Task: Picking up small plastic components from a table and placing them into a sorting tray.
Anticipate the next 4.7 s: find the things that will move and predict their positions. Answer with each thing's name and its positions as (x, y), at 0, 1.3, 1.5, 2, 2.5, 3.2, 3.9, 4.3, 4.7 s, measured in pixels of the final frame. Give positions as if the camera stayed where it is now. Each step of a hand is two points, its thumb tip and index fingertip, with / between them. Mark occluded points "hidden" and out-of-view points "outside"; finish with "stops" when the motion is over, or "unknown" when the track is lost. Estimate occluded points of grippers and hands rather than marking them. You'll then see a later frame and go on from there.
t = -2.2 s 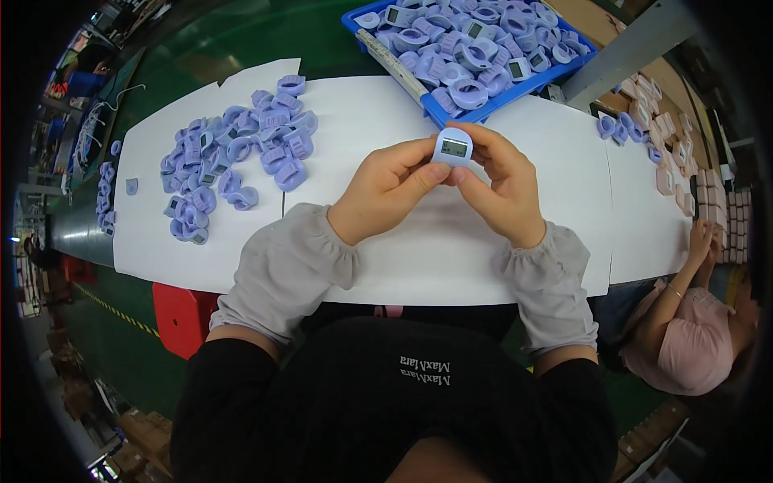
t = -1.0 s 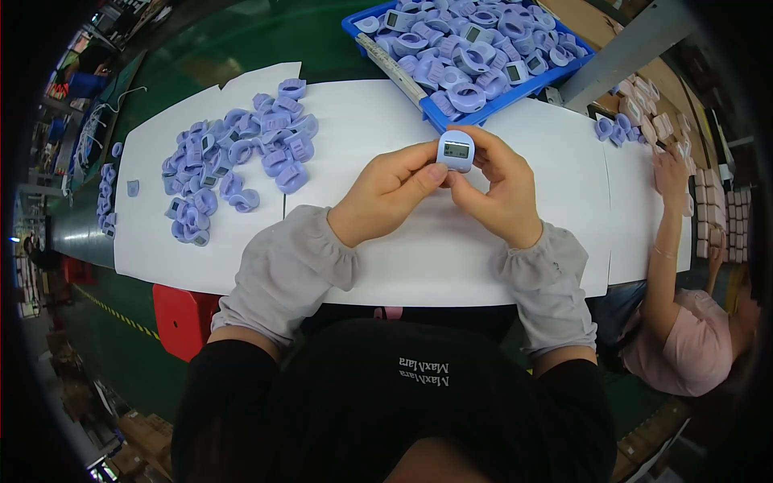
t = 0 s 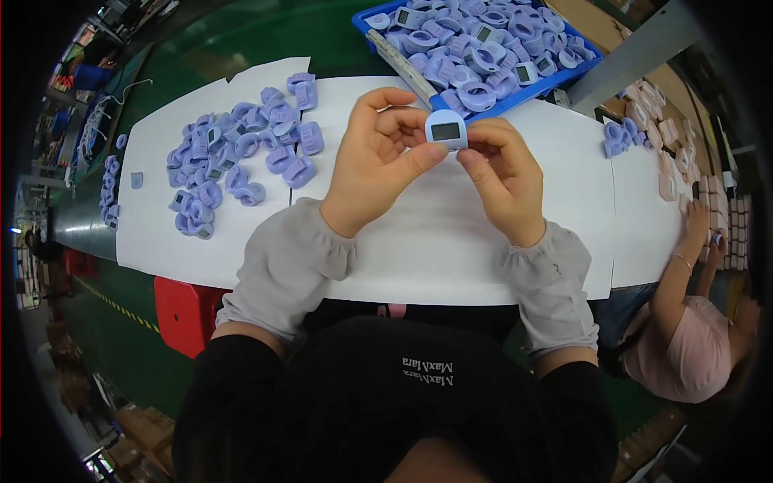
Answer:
lavender digital finger counter: (446, 130) (452, 144) (455, 145) (462, 150) (461, 148) (559, 106) hidden hidden hidden
lavender digital finger counter: hidden hidden hidden hidden hidden hidden (390, 118) (437, 149) (453, 143)
left hand: (442, 152)/(433, 126) (442, 168)/(462, 151) (443, 169)/(464, 152) (449, 171)/(467, 159) (450, 171)/(467, 159) (348, 110)/(331, 126) (369, 101)/(380, 119) (431, 146)/(443, 154) (449, 166)/(465, 148)
right hand: (459, 162)/(459, 133) (461, 176)/(459, 122) (464, 177)/(461, 123) (466, 175)/(461, 130) (466, 173)/(461, 130) (549, 120)/(557, 99) (522, 145)/(513, 126) (442, 176)/(436, 146) (463, 166)/(458, 113)

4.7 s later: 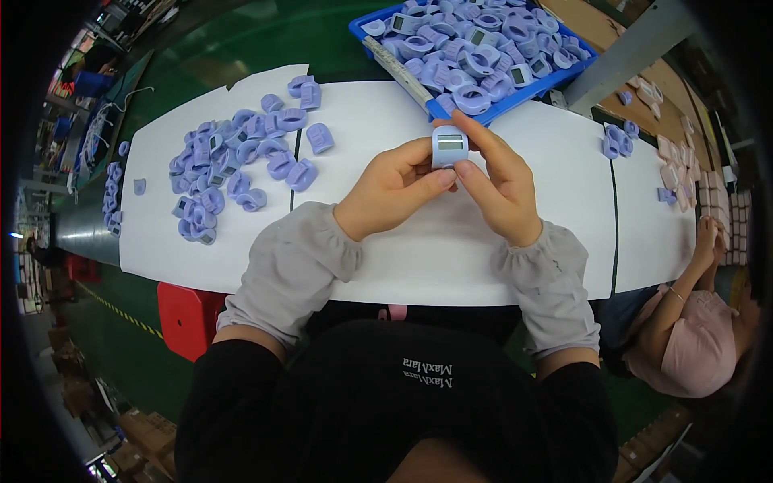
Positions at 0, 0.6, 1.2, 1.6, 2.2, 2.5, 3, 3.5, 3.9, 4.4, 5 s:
lavender digital finger counter: (449, 146) (450, 149) (451, 149) (453, 151) (527, 44) hidden hidden hidden hidden hidden hidden
lavender digital finger counter: (319, 138) (319, 138) (319, 138) (319, 138) (319, 138) (331, 124) (427, 151) (440, 138) (441, 142) (439, 142) (446, 144)
left hand: (446, 169)/(462, 151) (439, 173)/(460, 156) (441, 168)/(460, 158) (441, 165)/(461, 159) (340, 124)/(319, 97) (349, 141)/(338, 127) (413, 154)/(419, 167) (432, 161)/(450, 148) (431, 163)/(452, 151) (432, 161)/(453, 145) (434, 160)/(455, 152)
right hand: (460, 169)/(454, 116) (458, 173)/(451, 126) (459, 175)/(452, 129) (458, 172)/(452, 134) (524, 59)/(530, 36) (530, 61)/(529, 36) (443, 174)/(429, 132) (448, 164)/(438, 118) (452, 166)/(441, 119) (448, 169)/(442, 119) (450, 166)/(446, 123)

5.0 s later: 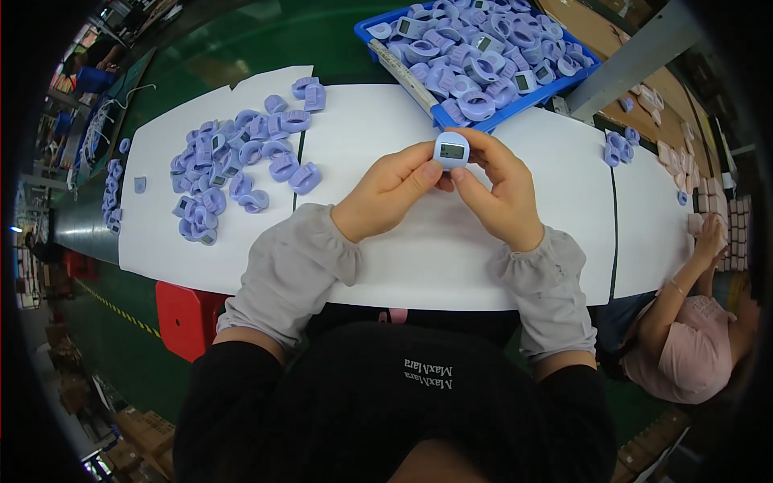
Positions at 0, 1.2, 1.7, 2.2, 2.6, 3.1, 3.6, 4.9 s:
lavender digital finger counter: (452, 150) (475, 139) (632, 139) hidden hidden hidden hidden hidden
lavender digital finger counter: (314, 97) (314, 97) (332, 82) (449, 146) (453, 148) stops
left hand: (439, 166)/(459, 158) (423, 148)/(432, 137) (346, 98)/(332, 82) (438, 161)/(450, 139) (439, 168)/(454, 147) (442, 166)/(460, 150) stops
right hand: (454, 172)/(451, 129) (468, 161)/(483, 118) (628, 136)/(644, 140) (463, 163)/(455, 122) (462, 174)/(454, 117) (462, 175)/(457, 120) (459, 173)/(454, 131) (460, 174)/(456, 130)

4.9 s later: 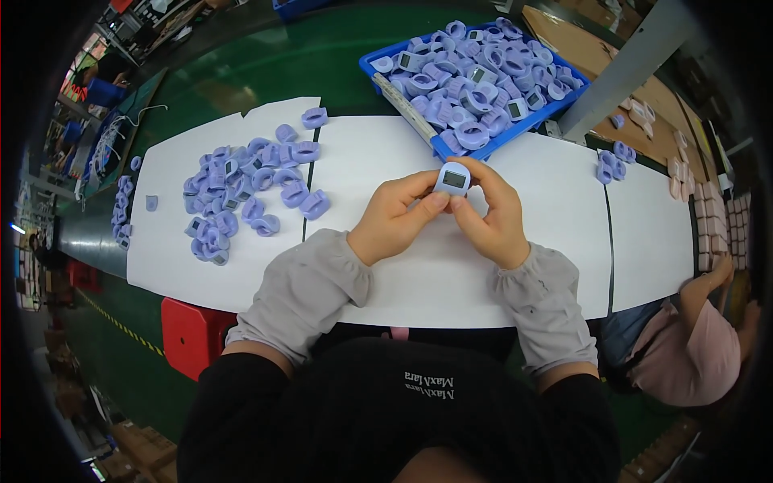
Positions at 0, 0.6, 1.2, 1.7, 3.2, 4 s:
lavender digital finger counter: (306, 152) (306, 152) (306, 152) (306, 152) (306, 152) (376, 134)
left hand: (443, 197)/(458, 182) (443, 195)/(459, 181) (443, 196)/(458, 182) (443, 197)/(457, 182) (440, 194)/(459, 182) (374, 148)/(371, 145)

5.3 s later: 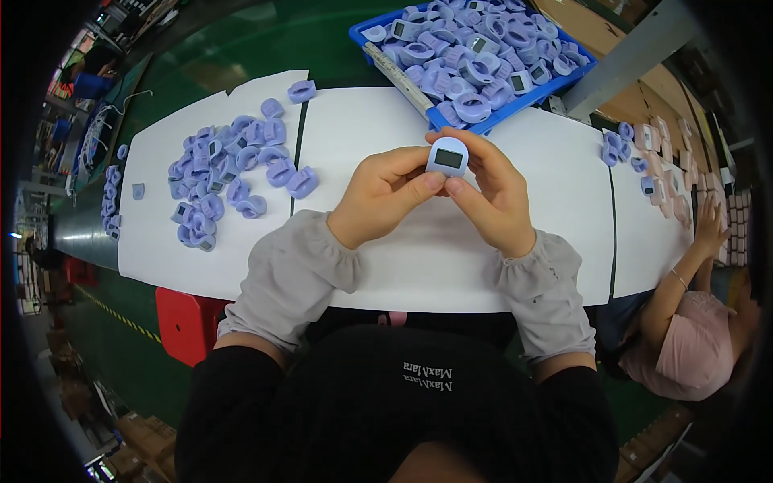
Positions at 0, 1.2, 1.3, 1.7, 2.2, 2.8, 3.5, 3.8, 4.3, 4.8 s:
lavender digital finger counter: (448, 158) (453, 155) (452, 154) (550, 52) hidden hidden hidden hidden hidden hidden
lavender digital finger counter: (302, 91) (302, 91) (302, 91) (299, 91) (405, 134) (419, 142) (439, 159) (444, 142) (442, 145) (448, 148)
left hand: (436, 177)/(455, 160) (439, 179)/(455, 156) (438, 174)/(448, 154) (308, 99)/(302, 77) (393, 125)/(392, 116) (414, 148)/(419, 124) (436, 182)/(452, 164) (437, 167)/(451, 147) (433, 167)/(450, 150) (439, 171)/(453, 150)
right hand: (449, 183)/(445, 132) (456, 179)/(452, 135) (457, 176)/(455, 132) (550, 65)/(553, 46) (465, 141)/(459, 93) (420, 179)/(432, 122) (467, 165)/(450, 131) (453, 167)/(450, 120) (449, 174)/(445, 122) (453, 174)/(447, 130)

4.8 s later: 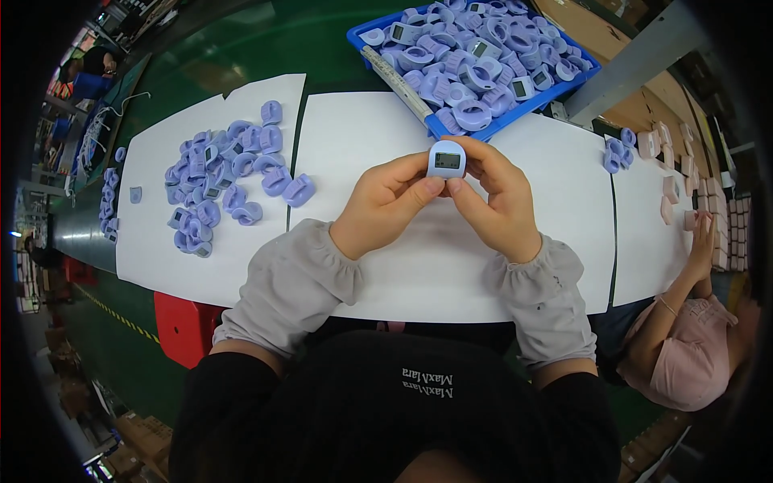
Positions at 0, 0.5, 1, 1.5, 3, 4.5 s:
lavender digital finger counter: (271, 112) (271, 112) (271, 112) (284, 105) (448, 163) (451, 166)
left hand: (438, 181)/(452, 159) (437, 181)/(451, 154) (424, 165)/(427, 136) (295, 115)/(281, 100) (439, 186)/(454, 166) (440, 186)/(456, 172)
right hand: (451, 184)/(446, 139) (454, 184)/(449, 139) (467, 166)/(468, 122) (544, 8)/outside (452, 187)/(452, 140) (452, 189)/(453, 151)

